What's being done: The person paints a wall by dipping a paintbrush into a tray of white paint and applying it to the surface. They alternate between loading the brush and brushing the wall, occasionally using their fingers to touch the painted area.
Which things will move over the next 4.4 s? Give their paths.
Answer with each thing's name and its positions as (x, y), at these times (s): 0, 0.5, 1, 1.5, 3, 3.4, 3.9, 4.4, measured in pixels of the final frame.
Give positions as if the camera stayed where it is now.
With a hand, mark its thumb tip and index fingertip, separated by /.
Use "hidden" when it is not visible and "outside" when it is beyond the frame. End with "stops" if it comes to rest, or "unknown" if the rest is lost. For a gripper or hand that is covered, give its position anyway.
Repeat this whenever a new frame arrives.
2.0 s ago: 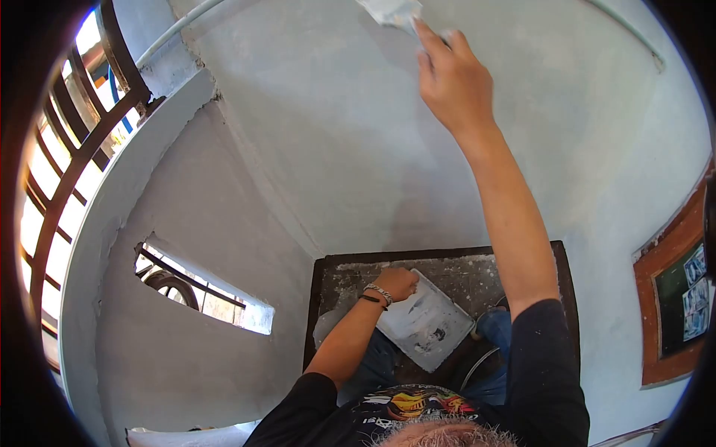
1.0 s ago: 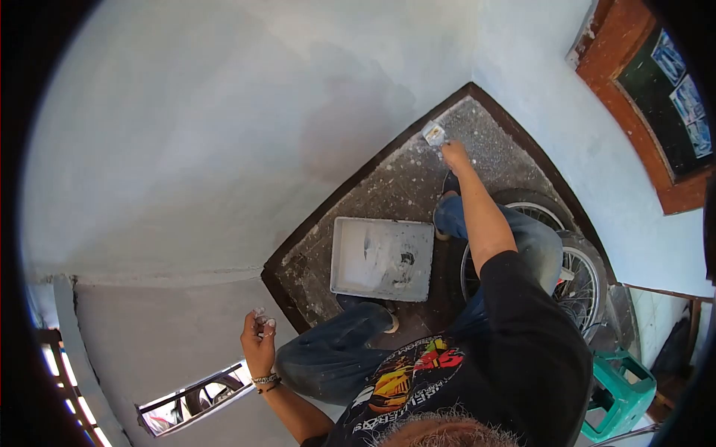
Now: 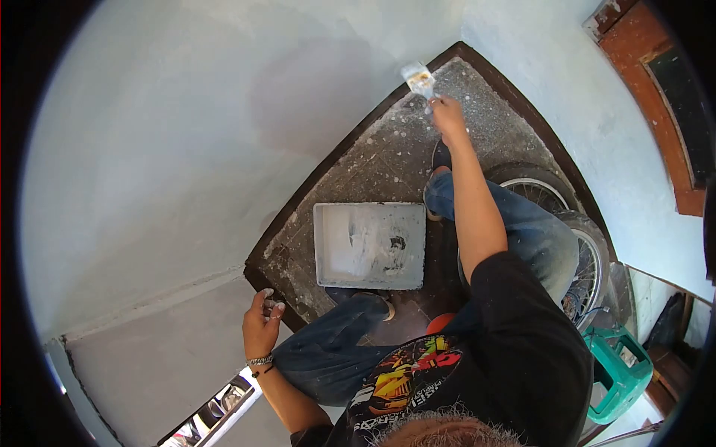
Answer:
paintbrush with pale handle: (423, 86) (421, 87) (402, 102) (384, 118) (420, 83) (362, 140) (406, 86) (375, 137)
right hand: (429, 99)/(427, 101) (422, 102)/(425, 100) (405, 118)/(409, 112) (388, 135)/(391, 130) (418, 98)/(423, 94) (369, 165)/(372, 150) (403, 105)/(410, 93) (377, 162)/(382, 150)

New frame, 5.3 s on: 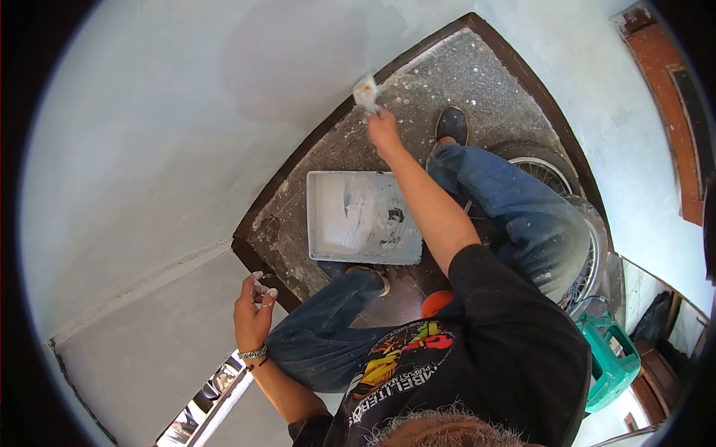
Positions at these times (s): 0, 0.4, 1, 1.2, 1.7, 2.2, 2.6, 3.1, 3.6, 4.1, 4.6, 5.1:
paintbrush with pale handle: (367, 96) (395, 70) (431, 54) (426, 51) (415, 69) (390, 54) (362, 69) (346, 84) (337, 99) (308, 123) (603, 166) (553, 174)
left hand: (273, 292)/(260, 276) (273, 293)/(260, 276) (274, 287)/(260, 270) (272, 289)/(258, 271) (273, 290)/(259, 271) (271, 296)/(254, 275) (269, 302)/(251, 280) (266, 306)/(247, 283) (268, 305)/(247, 281) (268, 300)/(248, 275) (287, 305)/(268, 283) (275, 308)/(258, 288)
right hand: (367, 113)/(365, 110) (391, 84)/(388, 84) (434, 69)/(432, 71) (431, 60)/(430, 64) (429, 78)/(429, 81) (413, 75)/(414, 79) (372, 74)/(374, 78) (360, 92)/(359, 94) (356, 116)/(354, 117) (333, 145)/(328, 146) (595, 215)/(592, 205) (548, 204)/(548, 200)

